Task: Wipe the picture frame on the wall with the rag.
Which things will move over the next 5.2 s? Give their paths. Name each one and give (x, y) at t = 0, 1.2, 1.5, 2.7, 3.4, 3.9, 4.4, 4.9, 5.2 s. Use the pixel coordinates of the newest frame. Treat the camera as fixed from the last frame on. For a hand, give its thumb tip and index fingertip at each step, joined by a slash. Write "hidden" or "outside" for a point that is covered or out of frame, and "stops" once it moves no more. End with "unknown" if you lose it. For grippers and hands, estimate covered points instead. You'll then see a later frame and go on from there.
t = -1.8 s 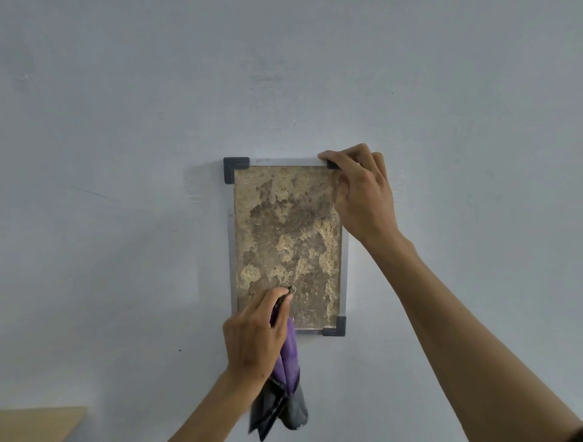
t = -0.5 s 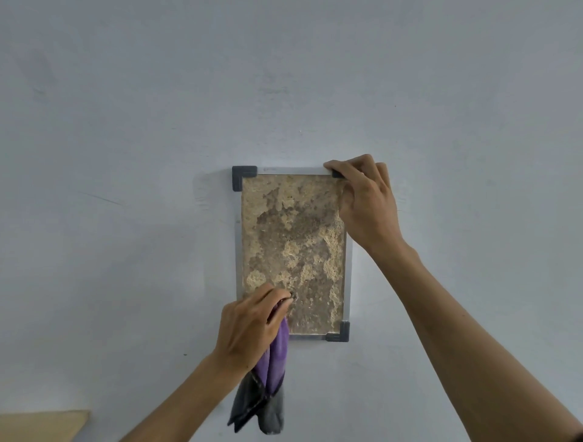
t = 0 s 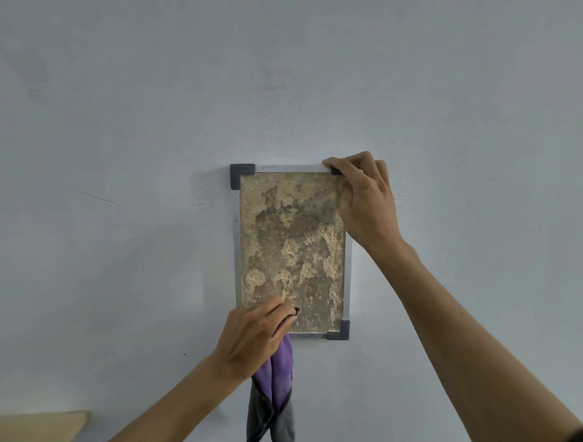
purple and grey rag: (273, 381) (283, 362) (275, 362) (250, 394) (245, 396) (245, 390) (235, 379) (244, 382) (257, 379)
left hand: (294, 315)/(292, 314) (290, 291)/(286, 289) (292, 296)/(290, 299) (256, 313)/(254, 314) (263, 320)/(262, 322) (261, 317)/(261, 315) (253, 311)/(254, 311) (254, 313)/(257, 315) (276, 313)/(276, 319)

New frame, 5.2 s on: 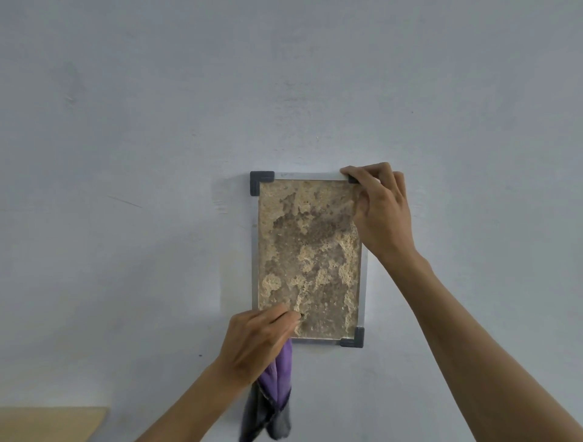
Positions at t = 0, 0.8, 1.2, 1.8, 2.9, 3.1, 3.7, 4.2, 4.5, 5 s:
purple and grey rag: (272, 383) (275, 377) (247, 395) (256, 406) (274, 408) (277, 408) (327, 410) (319, 410) (344, 408) (340, 403)
left hand: (292, 318)/(291, 324) (274, 310)/(274, 312) (267, 329)/(266, 328) (270, 335)/(263, 342) (278, 346)/(282, 340) (277, 346)/(283, 342) (328, 346)/(331, 350) (335, 345)/(334, 347) (342, 341)/(341, 345) (352, 337)/(352, 346)
right hand: (367, 194)/(347, 169) (367, 194)/(347, 169) (363, 192)/(347, 169) (361, 201)/(350, 172) (361, 204)/(352, 171) (362, 204)/(352, 172) (363, 204)/(350, 172) (381, 208)/(373, 164) (371, 211)/(370, 168) (370, 213)/(370, 170)

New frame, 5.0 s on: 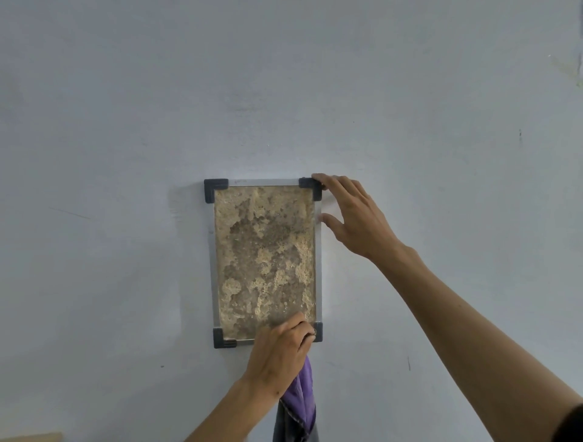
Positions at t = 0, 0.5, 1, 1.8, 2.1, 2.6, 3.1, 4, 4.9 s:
purple and grey rag: (300, 397) (282, 406) (262, 407) (323, 377) (367, 343) (321, 370) (317, 370) (298, 365) (279, 398)
left hand: (311, 333)/(311, 342) (297, 324)/(297, 330) (263, 328)/(261, 336) (283, 302)/(287, 297) (265, 304)/(232, 233) (261, 339)/(217, 266) (258, 336)/(216, 276) (248, 339)/(216, 280) (226, 344)/(216, 304)
right hand: (321, 215)/(319, 175) (311, 219)/(319, 176) (314, 221)/(317, 176) (310, 327)/(306, 317) (307, 307)/(309, 295) (312, 304)/(310, 295) (305, 311)/(305, 298) (290, 302)/(287, 301) (282, 335)/(283, 334)

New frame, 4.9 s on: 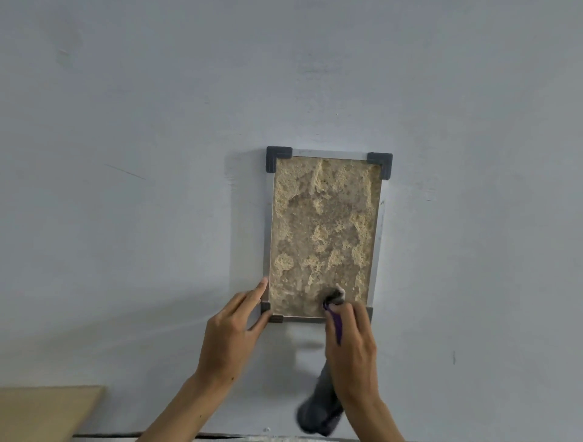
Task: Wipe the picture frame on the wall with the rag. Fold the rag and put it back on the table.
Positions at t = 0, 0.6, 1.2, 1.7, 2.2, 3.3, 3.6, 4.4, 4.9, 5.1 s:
purple and grey rag: (328, 378) (305, 374) (289, 370) (297, 349) (353, 341) (325, 346) (353, 359) (330, 375) (292, 390) (263, 420)
left hand: (274, 320)/(266, 279) (270, 308)/(262, 296) (270, 307)/(263, 296) (270, 307)/(263, 297) (266, 305)/(263, 296) (264, 304)/(264, 297) (275, 297)/(265, 303) (286, 327)/(296, 327) (232, 251)/(246, 256) (324, 269)/(332, 275)
right hand: (330, 317)/(333, 315) (302, 328)/(293, 307) (299, 317)/(297, 305) (291, 303)/(287, 284) (293, 307)/(277, 288) (317, 296)/(308, 269) (328, 292)/(322, 280) (339, 295)/(345, 303) (360, 306)/(350, 311) (303, 349)/(298, 345)

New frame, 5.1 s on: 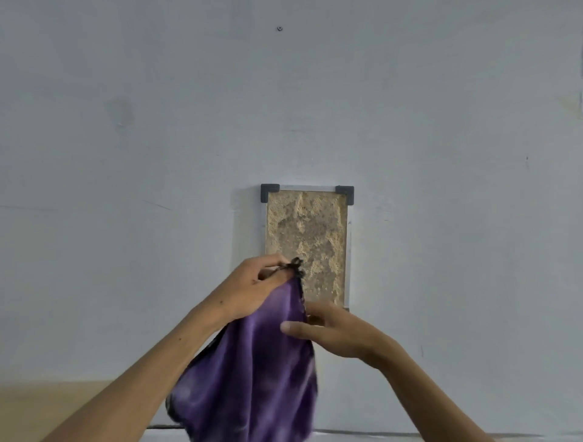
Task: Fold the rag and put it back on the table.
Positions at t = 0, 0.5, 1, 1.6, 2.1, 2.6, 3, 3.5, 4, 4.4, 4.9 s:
purple and grey rag: (255, 366) (317, 367) (311, 405) (283, 334) (298, 344) (292, 314) (286, 317) (282, 319) (285, 321) (282, 318) (247, 363)
left hand: (296, 265)/(303, 270) (267, 382)/(276, 369) (263, 381)/(256, 373) (233, 299)/(233, 290) (238, 304)/(239, 297) (226, 293)/(221, 289) (228, 285)/(229, 287) (281, 260)/(290, 268) (262, 274)/(266, 281) (256, 258)/(265, 290) (222, 376)/(236, 339)
right hand: (283, 320)/(282, 323) (316, 264)/(306, 287) (332, 354)/(340, 365) (339, 297)/(333, 286) (346, 296)/(361, 284) (351, 282)/(357, 290) (337, 282)/(342, 296) (289, 260)/(281, 278) (293, 281)/(284, 284) (298, 267)/(289, 272) (246, 334)/(259, 306)

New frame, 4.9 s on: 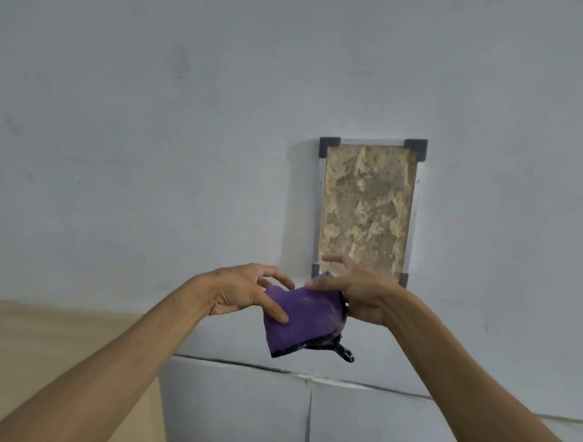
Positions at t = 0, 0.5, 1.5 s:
purple and grey rag: (305, 317) (205, 321) (164, 324)
left hand: (283, 326)/(293, 294) (185, 317)/(185, 316) (143, 321)/(155, 308)
right hand: (305, 289)/(315, 265) (210, 316)/(225, 318) (169, 334)/(176, 324)

